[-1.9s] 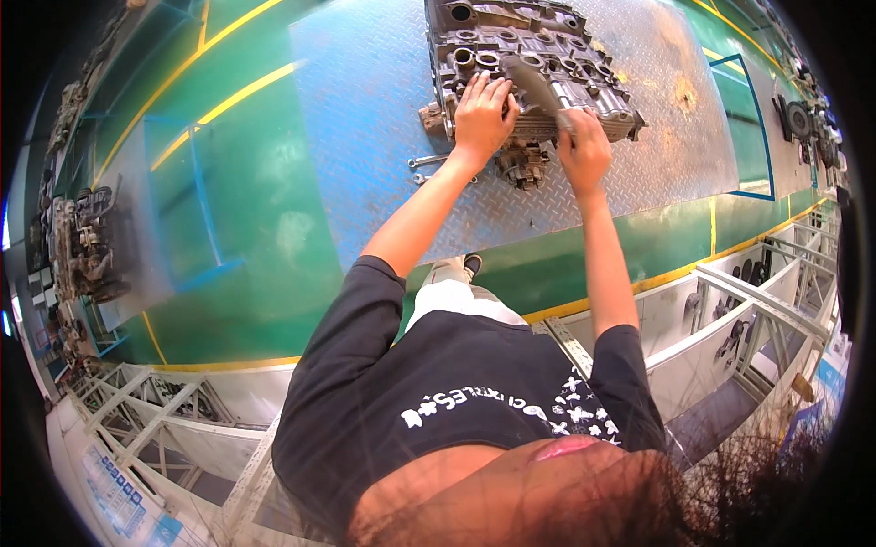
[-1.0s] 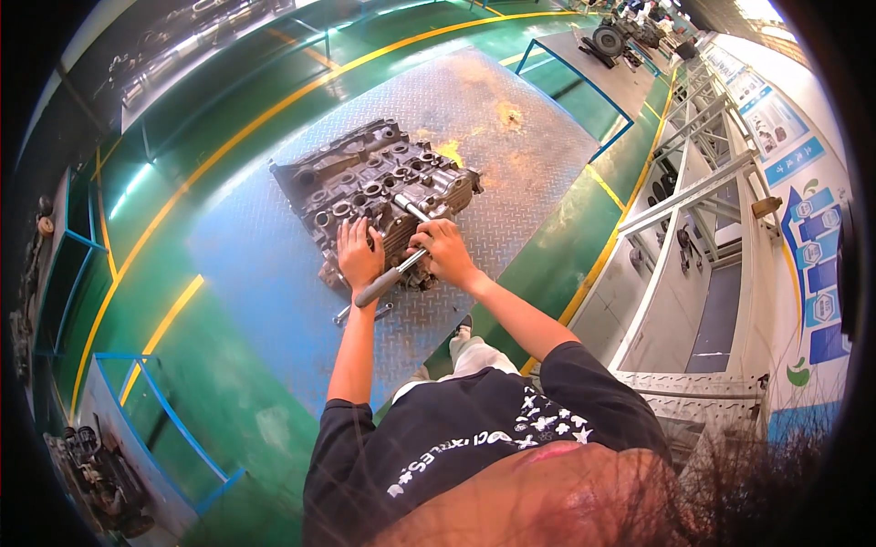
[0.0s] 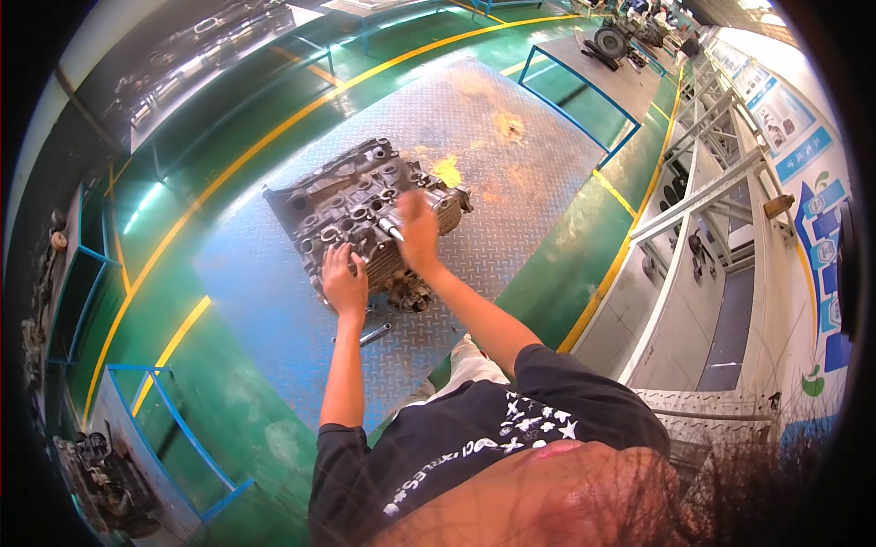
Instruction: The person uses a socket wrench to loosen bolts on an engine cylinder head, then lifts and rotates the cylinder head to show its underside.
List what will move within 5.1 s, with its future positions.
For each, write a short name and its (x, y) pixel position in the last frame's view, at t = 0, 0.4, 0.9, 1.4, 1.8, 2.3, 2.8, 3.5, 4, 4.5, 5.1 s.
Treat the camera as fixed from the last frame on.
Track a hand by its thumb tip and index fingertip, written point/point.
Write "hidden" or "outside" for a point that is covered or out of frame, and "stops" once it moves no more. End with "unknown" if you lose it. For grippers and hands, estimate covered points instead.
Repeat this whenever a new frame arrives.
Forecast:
ratchet wrench with dark grip and extension bar: (413, 222) (368, 257) (385, 245) (412, 224) (380, 253) (410, 219) (366, 251) (381, 248) (385, 257) (408, 225) (417, 204)
chrome socket: (386, 224) (385, 224) (389, 222) (386, 216) (383, 212) (371, 216) (357, 221) (373, 226) (375, 228) (381, 226) (386, 224)
left hand: (352, 255)/(347, 244) (326, 260)/(326, 248) (329, 202)/(347, 210) (409, 152)/(422, 174) (310, 241)/(337, 258) (375, 173)/(398, 200) (308, 228)/(338, 242) (305, 217)/(333, 228) (314, 223)/(344, 237) (322, 190)/(350, 171) (317, 254)/(297, 247)
right hand: (404, 198)/(402, 203) (348, 271)/(355, 247) (425, 215)/(412, 219) (435, 228)/(417, 232) (421, 228)/(414, 235) (440, 220)/(431, 228) (446, 221)/(429, 225) (403, 266)/(406, 245) (409, 268)/(410, 253) (400, 238)/(401, 233) (405, 223)/(407, 220)

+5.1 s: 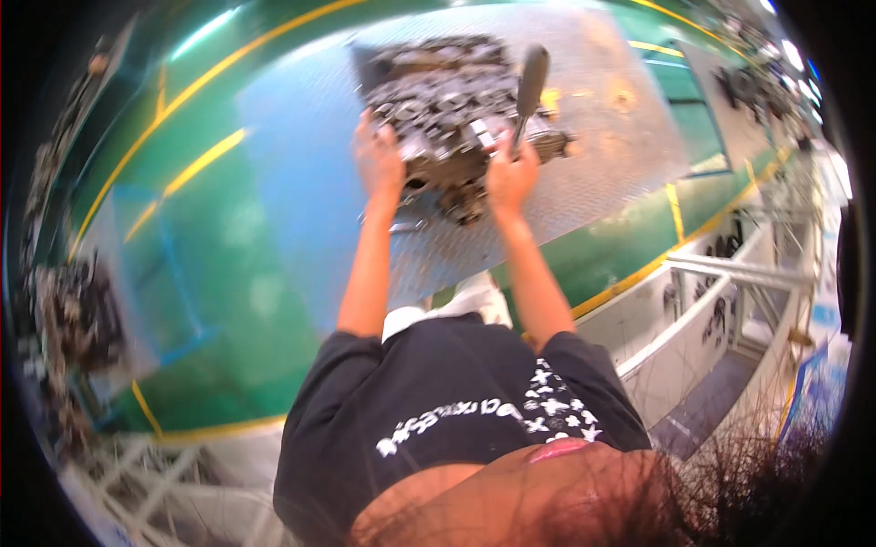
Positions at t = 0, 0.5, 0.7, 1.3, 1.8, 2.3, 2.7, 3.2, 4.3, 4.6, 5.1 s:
ratchet wrench with dark grip and extension bar: (521, 126) (524, 123) (523, 135) (503, 168) (565, 144) (556, 150) (574, 168) (568, 158) (545, 164) (556, 145) (542, 269)
chrome socket: (479, 130) (479, 131) (480, 129) (469, 133) (483, 122) (476, 124) (499, 130) (489, 134) (480, 130) (477, 129) (458, 235)
left hand: (387, 128)/(367, 112) (379, 141)/(366, 121) (383, 139)/(371, 121) (374, 145)/(361, 127) (390, 130)/(378, 113) (384, 134)/(370, 113) (405, 137)/(387, 112) (399, 146)/(378, 117) (399, 143)/(381, 117) (399, 141)/(380, 116) (435, 234)/(443, 198)
right hand: (501, 138)/(503, 136) (511, 143)/(514, 132) (513, 152)/(516, 147) (486, 160)/(492, 161) (555, 143)/(545, 148) (544, 148)/(534, 152) (566, 162)/(549, 158) (554, 162)/(553, 158) (532, 158)/(535, 153) (541, 143)/(542, 137) (545, 270)/(534, 264)

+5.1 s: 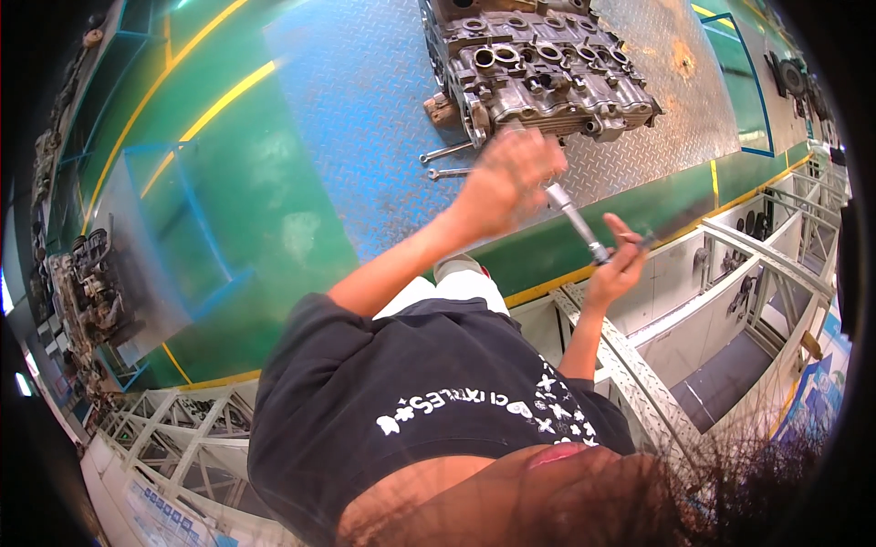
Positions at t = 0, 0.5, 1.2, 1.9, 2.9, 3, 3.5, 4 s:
ratchet wrench with dark grip and extension bar: (638, 245) (478, 233) (464, 240) (431, 299) (618, 299) (629, 303) (622, 209) (675, 238)
chrome socket: (557, 196) hidden hidden hidden hidden hidden hidden (646, 167)
left hand: (543, 196)/(558, 160) (455, 276)/(440, 272) (453, 267)/(445, 267) (440, 328)/(412, 328) (603, 278)/(593, 263) (605, 317)/(601, 292) (612, 183)/(601, 165) (487, 127)/(458, 105)
right hand: (642, 248)/(630, 237) (462, 249)/(461, 244) (469, 252)/(478, 235) (416, 322)/(442, 294) (613, 307)/(614, 296) (614, 329)/(634, 304) (611, 205)/(612, 210) (686, 198)/(678, 211)

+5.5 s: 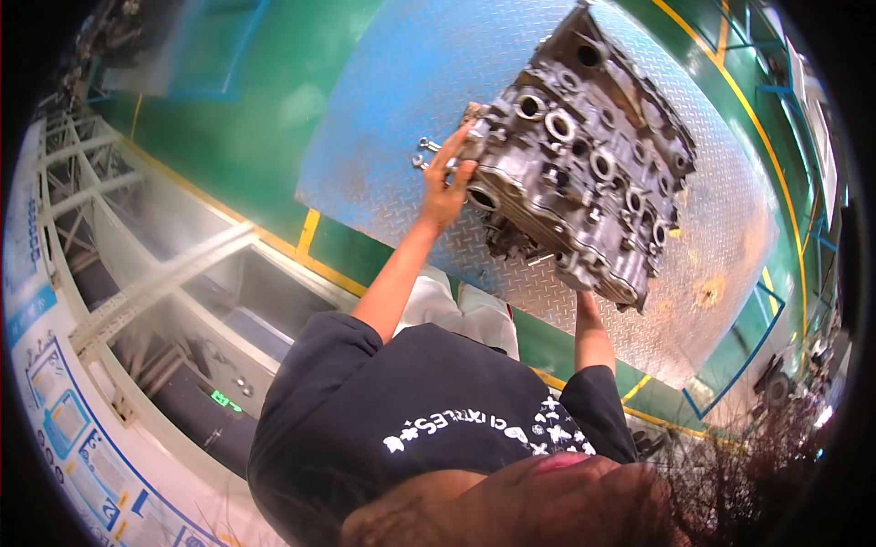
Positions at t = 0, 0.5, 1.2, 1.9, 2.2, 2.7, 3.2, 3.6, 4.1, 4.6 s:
gray metal engine cylinder head assembly: (582, 164) (613, 166) (622, 155) (623, 165) (630, 165) (620, 163) (613, 155) (610, 156) (611, 155) (613, 169)
left hand: (476, 164)/(469, 130) (449, 141)/(454, 117) (423, 134)/(456, 134) (418, 126)/(446, 128) (425, 144)/(448, 129) (403, 150)/(422, 125) (401, 152)/(424, 135) (412, 146)/(436, 135) (421, 144)/(449, 132) (462, 126)/(475, 119)
right hand: (589, 246)/(595, 246) (639, 306)/(642, 285) (644, 313)/(641, 286) (637, 303)/(634, 280) (638, 305)/(640, 283) (643, 312)/(636, 291) (649, 324)/(643, 308) (649, 321)/(645, 306) (652, 315)/(648, 297) (646, 296)/(639, 281)

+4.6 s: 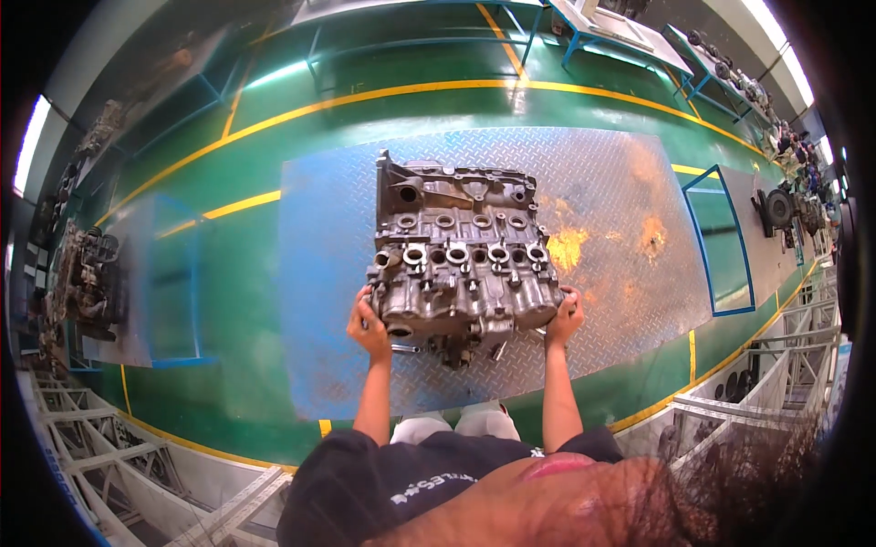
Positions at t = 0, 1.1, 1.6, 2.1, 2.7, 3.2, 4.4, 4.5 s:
ratchet wrench with dark grip and extension bar: hidden (532, 327) (532, 327) (532, 327) (536, 334) (546, 486) (572, 499) (601, 502)
chrome socket: hidden (496, 353) (496, 353) (496, 353) (523, 367) (595, 475) (613, 503) (639, 501)
left hand: (361, 302)/(367, 292) (390, 426)/(383, 423) (368, 478)/(367, 475) (381, 514)/(385, 512) (376, 502)/(379, 502) (520, 465)/(519, 432) (576, 490)/(582, 485) (603, 495)/(612, 489)
right hand: (574, 294)/(563, 290) (519, 467)/(510, 469) (519, 414)/(512, 410) (508, 338)/(519, 334) (516, 351)/(523, 349) (577, 442)/(572, 446) (633, 454)/(621, 473) (657, 453)/(645, 472)

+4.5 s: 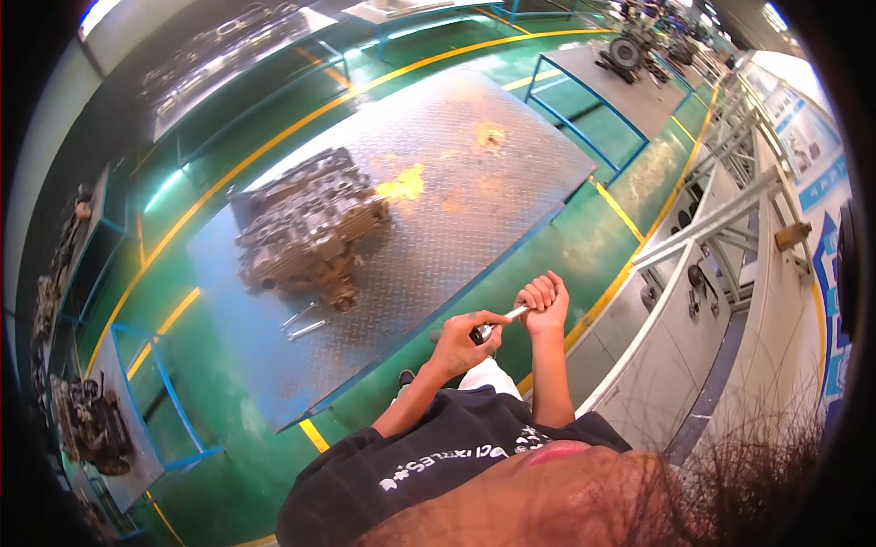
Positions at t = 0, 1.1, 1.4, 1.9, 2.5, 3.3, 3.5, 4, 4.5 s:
ratchet wrench with dark grip and extension bar: (486, 331) (682, 153) (646, 103) (620, 86) (556, 34) outside outside outside outside
chrome socket: (528, 308) (700, 193) (707, 144) (664, 74) (591, 7) outside outside outside outside
left hand: (500, 332)/(506, 322) (675, 171)/(675, 174) (642, 109)/(640, 111) (605, 88)/(604, 90) (544, 41)/(543, 44) outside outside outside outside
right hand: (553, 273)/(556, 298) (700, 207)/(697, 214) (704, 163)/(702, 162) (657, 88)/(653, 87) (592, 23)/(584, 23) outside outside outside outside

